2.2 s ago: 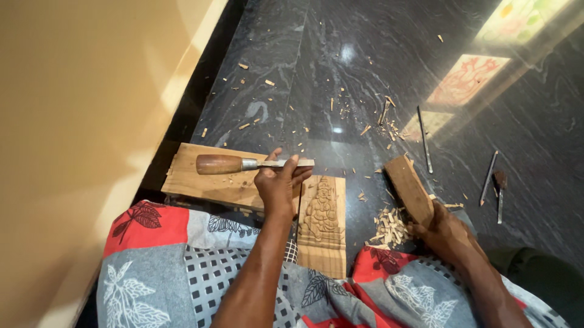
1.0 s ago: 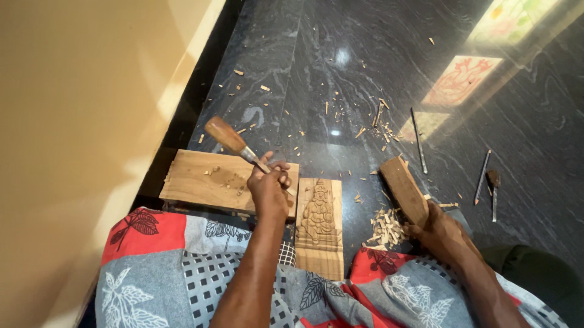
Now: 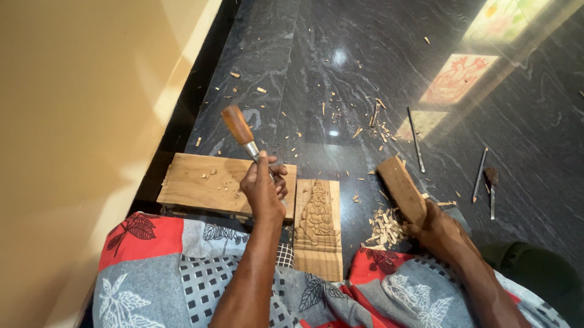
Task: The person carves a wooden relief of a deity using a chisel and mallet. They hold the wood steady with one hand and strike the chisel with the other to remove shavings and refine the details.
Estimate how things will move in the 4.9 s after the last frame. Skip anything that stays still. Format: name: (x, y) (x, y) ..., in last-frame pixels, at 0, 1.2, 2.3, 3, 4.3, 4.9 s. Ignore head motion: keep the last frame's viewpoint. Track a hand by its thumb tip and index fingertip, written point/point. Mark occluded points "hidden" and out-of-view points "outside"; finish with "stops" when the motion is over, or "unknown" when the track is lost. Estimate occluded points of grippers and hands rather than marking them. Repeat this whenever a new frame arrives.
large chisel with wooden handle: (254, 151) (251, 158) (265, 160) (325, 177) (376, 193) (376, 193)
wooden block mallet: (407, 198) (408, 198) (405, 198) (399, 200) (418, 208) (418, 208)
left hand: (263, 153)/(274, 159) (264, 151)/(259, 152) (285, 158)/(276, 151) (343, 184)/(342, 182) (170, 198)/(175, 189) (198, 239)/(201, 227)
right hand: (407, 226)/(423, 201) (408, 227)/(426, 202) (408, 228)/(422, 206) (405, 231)/(420, 206) (486, 187)/(496, 189) (490, 193)/(498, 192)

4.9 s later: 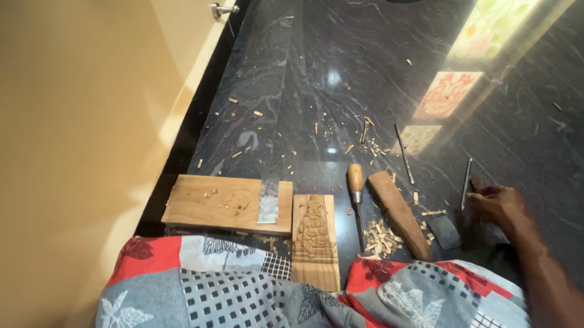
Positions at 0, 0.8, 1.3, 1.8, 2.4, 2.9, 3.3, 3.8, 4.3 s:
small thin metal chisel: (364, 132) (364, 132) (364, 132) (364, 132) (362, 131) (363, 165) (365, 224) (304, 184) (301, 191)
left hand: (192, 252)/(195, 241) (324, 222)/(322, 211) (354, 236)/(350, 223) (384, 262)/(381, 247) (331, 255)/(327, 239) (356, 217)/(359, 216) (364, 226)/(365, 223) (312, 185)/(307, 183) (305, 190)/(304, 188)
right hand: (471, 195)/(480, 194) (474, 194)/(480, 195) (474, 195)/(481, 194) (443, 170)/(445, 165) (367, 142)/(372, 141) (390, 186)/(394, 184) (369, 219)/(367, 208) (403, 212)/(413, 205) (397, 208)/(407, 202)

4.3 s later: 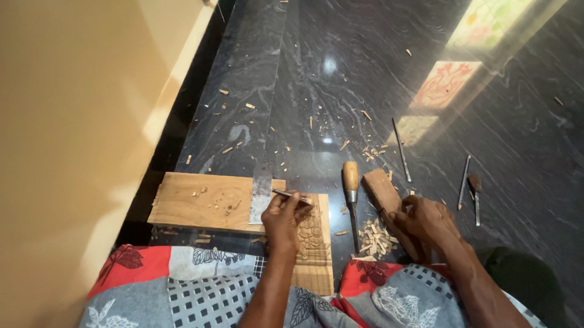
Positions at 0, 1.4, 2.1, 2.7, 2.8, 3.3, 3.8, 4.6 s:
wooden block mallet: (394, 212) (395, 205) (399, 180) (325, 137) (316, 148) (307, 161) (315, 158) (317, 165)
small thin metal chisel: (292, 197) (296, 196) (300, 196) (302, 196) (302, 194) (302, 194) (303, 192) (307, 193)
left hand: (296, 195)/(295, 192) (302, 194)/(299, 194) (306, 191)/(303, 195) (308, 191)/(304, 196) (308, 192)/(305, 197) stops
right hand: (392, 214)/(403, 207) (393, 228)/(408, 213) (405, 207)/(406, 188) (345, 158)/(331, 118) (334, 159)/(315, 130) (329, 160)/(304, 147) (329, 160)/(311, 147) (334, 158)/(308, 145)

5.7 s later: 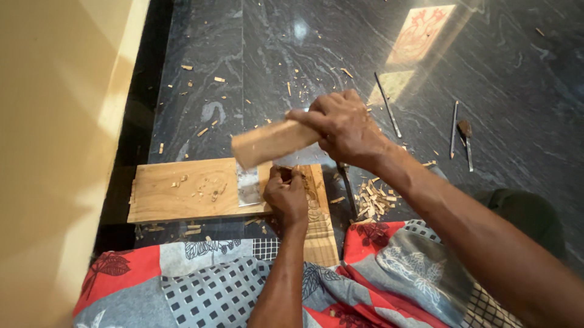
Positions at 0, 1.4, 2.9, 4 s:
wooden block mallet: (292, 136) (298, 144) (355, 115) (318, 106)
small thin metal chisel: (288, 170) (293, 172) (275, 165) (292, 164)
left hand: (296, 170)/(292, 173) (296, 168)/(293, 169) (284, 164)/(281, 166) (300, 162)/(294, 167)
right hand: (306, 127)/(290, 120) (314, 130)/(290, 125) (361, 142)/(362, 101) (334, 128)/(330, 88)

